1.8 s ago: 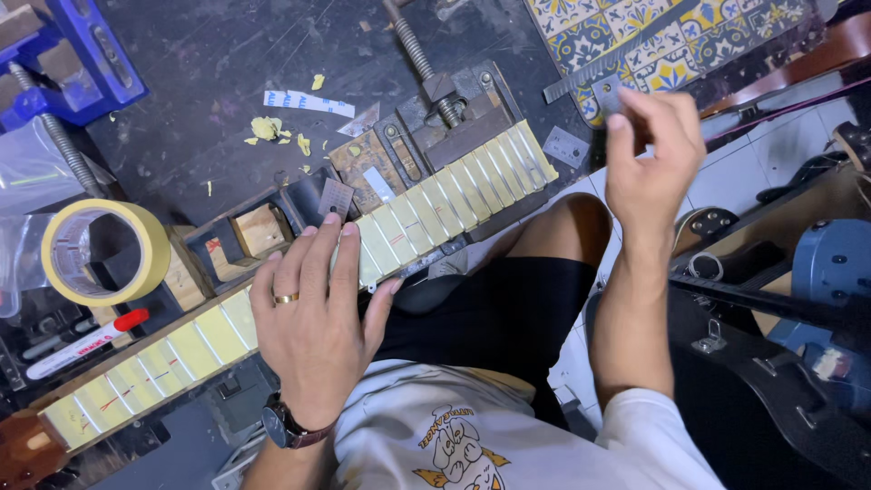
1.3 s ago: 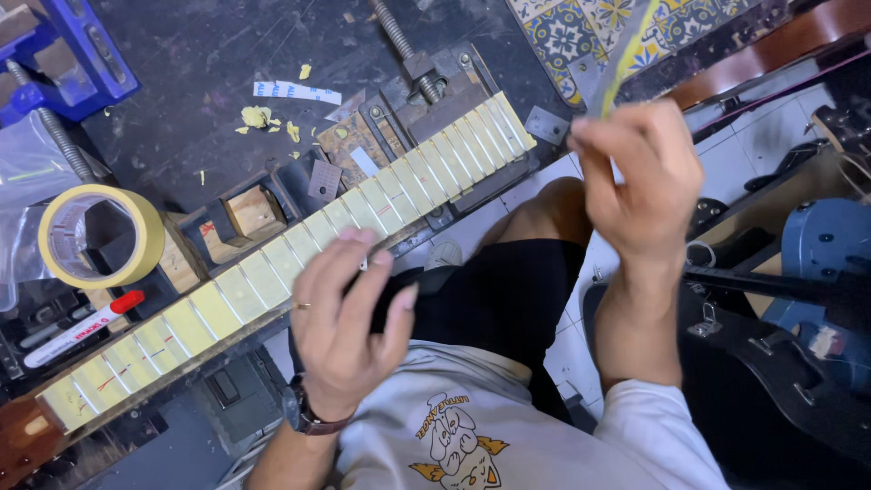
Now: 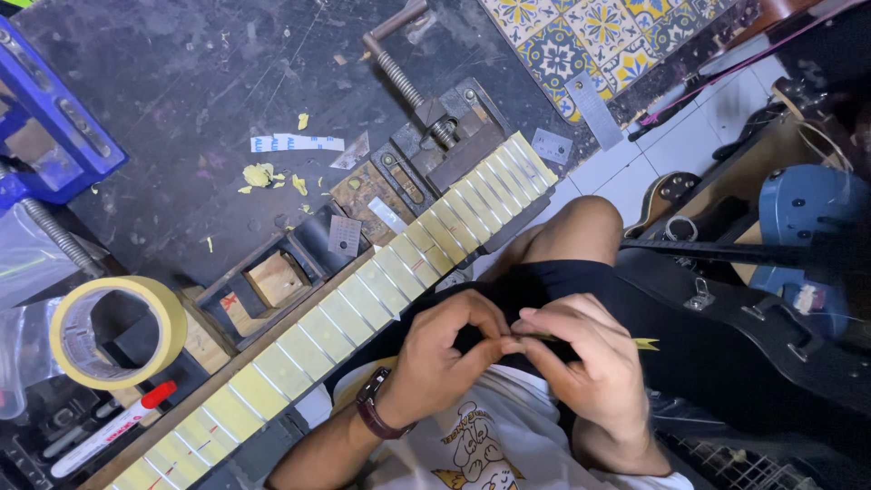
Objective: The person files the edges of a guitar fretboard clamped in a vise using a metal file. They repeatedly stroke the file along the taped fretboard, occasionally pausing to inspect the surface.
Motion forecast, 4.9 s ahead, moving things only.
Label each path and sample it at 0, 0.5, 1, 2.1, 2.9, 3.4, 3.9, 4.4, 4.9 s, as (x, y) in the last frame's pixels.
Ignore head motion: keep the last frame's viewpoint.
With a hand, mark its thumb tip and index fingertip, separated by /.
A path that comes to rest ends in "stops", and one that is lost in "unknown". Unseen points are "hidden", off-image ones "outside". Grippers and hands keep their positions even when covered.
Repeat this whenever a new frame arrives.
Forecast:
long gray abrasive strip with yellow backing: (599, 342) (616, 267) (649, 300) (669, 309) (593, 343) (672, 286) (665, 319) (671, 279) (681, 215)
left hand: (515, 339)/(496, 340) (510, 324)/(488, 317) (482, 302)/(491, 288) (511, 307)/(518, 291) (513, 324)/(533, 278) (531, 318)/(530, 317) (515, 325)/(520, 321) (476, 384)/(488, 323) (428, 286)/(403, 260)
right hand: (517, 338)/(524, 319) (551, 356)/(534, 290) (522, 340)/(536, 306) (536, 337)/(546, 306) (530, 311)/(544, 285) (546, 336)/(543, 315) (516, 334)/(528, 324) (542, 301)/(544, 300) (544, 203)/(552, 205)

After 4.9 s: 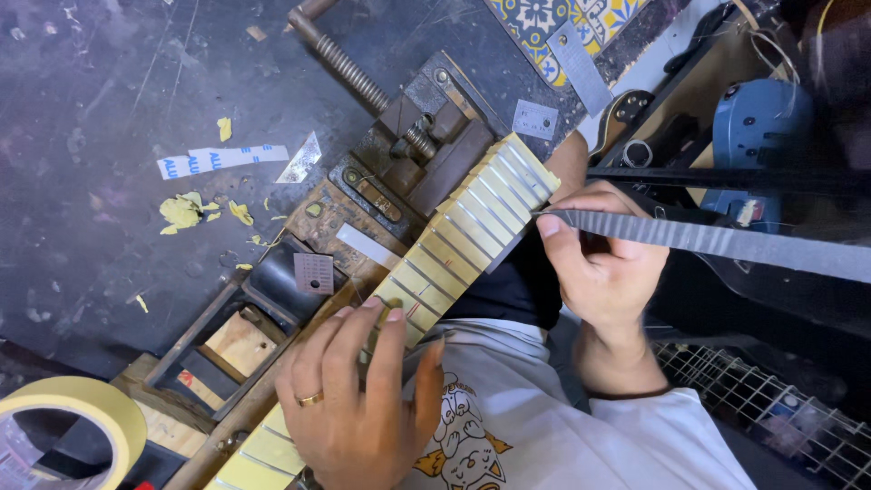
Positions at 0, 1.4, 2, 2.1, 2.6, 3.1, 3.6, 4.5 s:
long gray abrasive strip with yellow backing: (721, 242) (699, 263) (702, 289) (701, 258) (706, 212) (697, 232) (690, 229) (702, 278)
left hand: (437, 343)/(400, 312) (444, 331)/(409, 304) (447, 334)/(411, 305) (447, 331)/(410, 307) (447, 331)/(411, 308) (445, 326)/(411, 305) stops
right hand: (548, 212)/(558, 214) (508, 188)/(533, 194) (533, 205)/(555, 214) (516, 196)/(543, 207) (525, 183)/(552, 224) (512, 175)/(530, 197) (501, 165)/(528, 191) (517, 189)/(541, 202)

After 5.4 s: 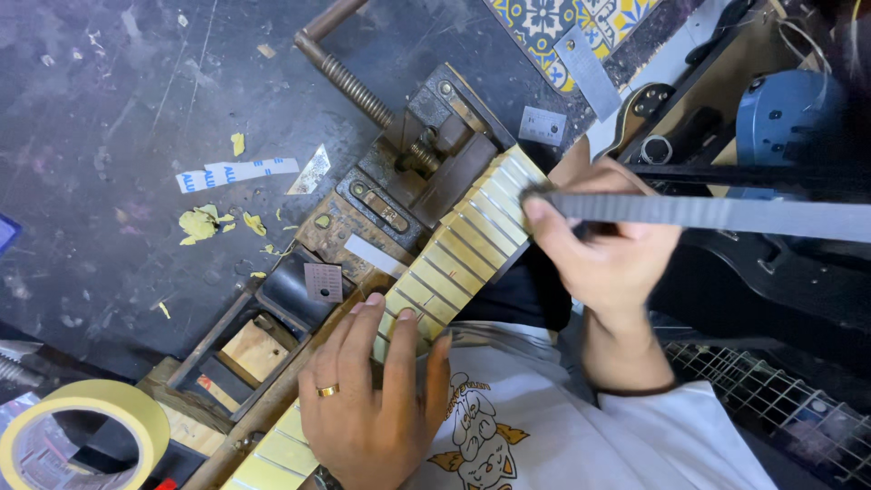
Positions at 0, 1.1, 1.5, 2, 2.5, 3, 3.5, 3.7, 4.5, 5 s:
long gray abrasive strip with yellow backing: (719, 214) (706, 315) (704, 284) (703, 229) (709, 208) (715, 236) (715, 240) (694, 150) (705, 196) (676, 213)
right hand: (530, 196)/(550, 206) (527, 220)/(546, 224) (517, 211)/(539, 208) (503, 189)/(528, 190) (505, 183)/(526, 189) (522, 202)/(541, 212) (525, 206)/(545, 214) (497, 167)/(515, 176) (507, 179)/(522, 192) (490, 174)/(507, 181)

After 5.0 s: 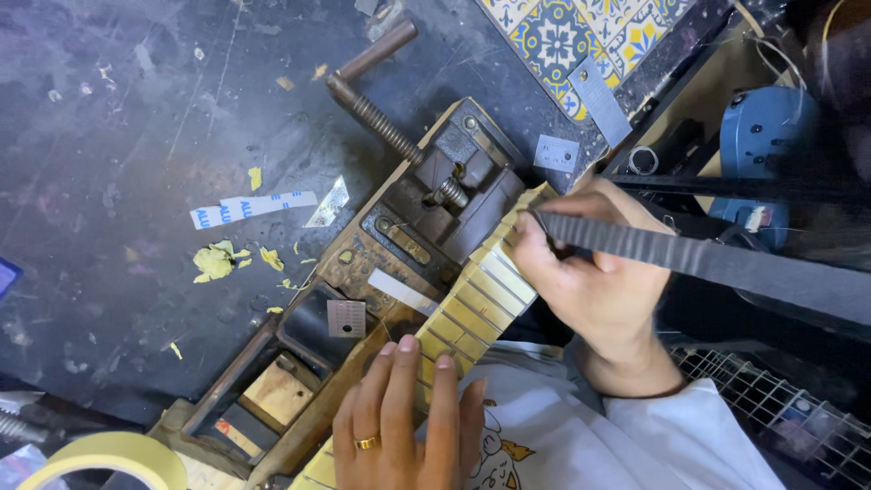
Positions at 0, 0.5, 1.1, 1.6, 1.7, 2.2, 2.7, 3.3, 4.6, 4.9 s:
long gray abrasive strip with yellow backing: (710, 260) (708, 260) (726, 369) (726, 355) (728, 317) (732, 350) (726, 342) (740, 358) (751, 241) (757, 297)
right hand: (519, 215)/(537, 222) (557, 208)/(574, 212) (568, 264)/(579, 265) (567, 255)/(584, 260) (557, 248)/(574, 253) (557, 243)/(569, 249) (547, 236)/(559, 238) (569, 252)/(583, 261) (553, 228)/(562, 249) (565, 248)/(583, 270)

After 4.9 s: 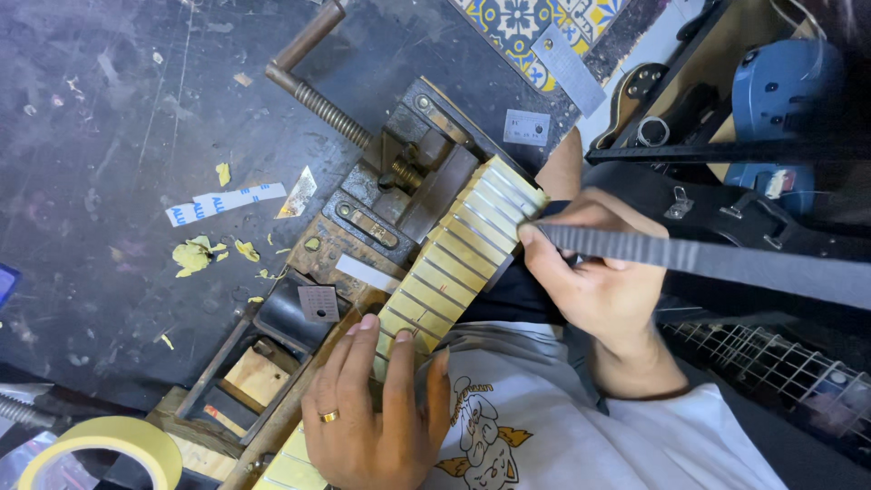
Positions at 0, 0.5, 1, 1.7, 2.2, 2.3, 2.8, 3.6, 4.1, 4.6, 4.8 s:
long gray abrasive strip with yellow backing: (710, 260) (716, 251) (711, 275) (681, 182) (692, 182) (713, 244) (731, 273) (733, 343) (715, 302) (718, 291) (639, 211)
left hand: (442, 358)/(405, 336) (439, 355)/(403, 334) (441, 353)/(402, 332) (438, 348)/(404, 330) (437, 346)/(403, 328) (440, 348)/(404, 332) (437, 343)/(403, 331) stops
right hand: (519, 223)/(538, 244) (542, 224)/(550, 226) (524, 223)/(544, 240) (472, 176)/(498, 208) (481, 189)/(514, 207) (521, 221)/(544, 230) (544, 235)/(564, 250) (540, 228)/(552, 235) (528, 214)/(530, 217) (535, 219)/(536, 219) (481, 173)/(488, 185)

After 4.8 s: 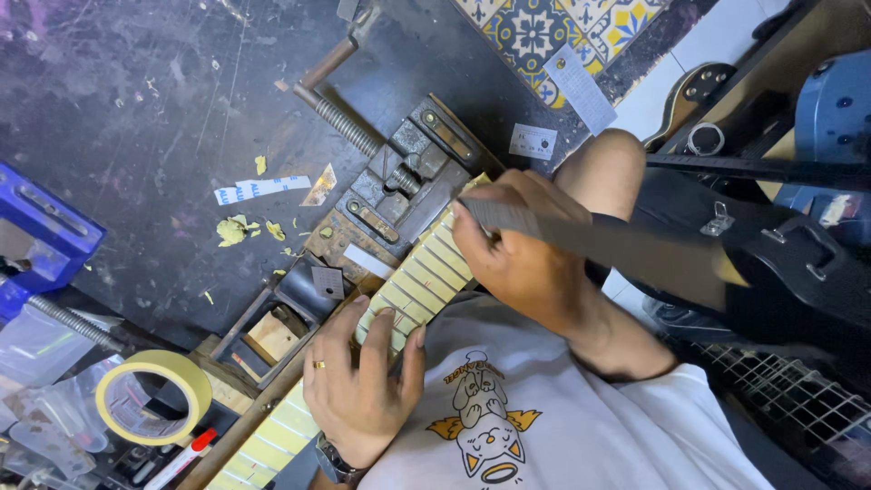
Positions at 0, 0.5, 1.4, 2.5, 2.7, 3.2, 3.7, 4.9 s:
long gray abrasive strip with yellow backing: (599, 242) (648, 289) (537, 252) (687, 320) (676, 314) (693, 277) (654, 293) (673, 313)
right hand: (465, 193)/(469, 205) (488, 218)/(494, 224) (457, 195)/(464, 206) (510, 243)/(512, 256) (511, 246)/(515, 253) (516, 244)/(525, 240) (492, 226)/(499, 227) (509, 240)/(510, 242)

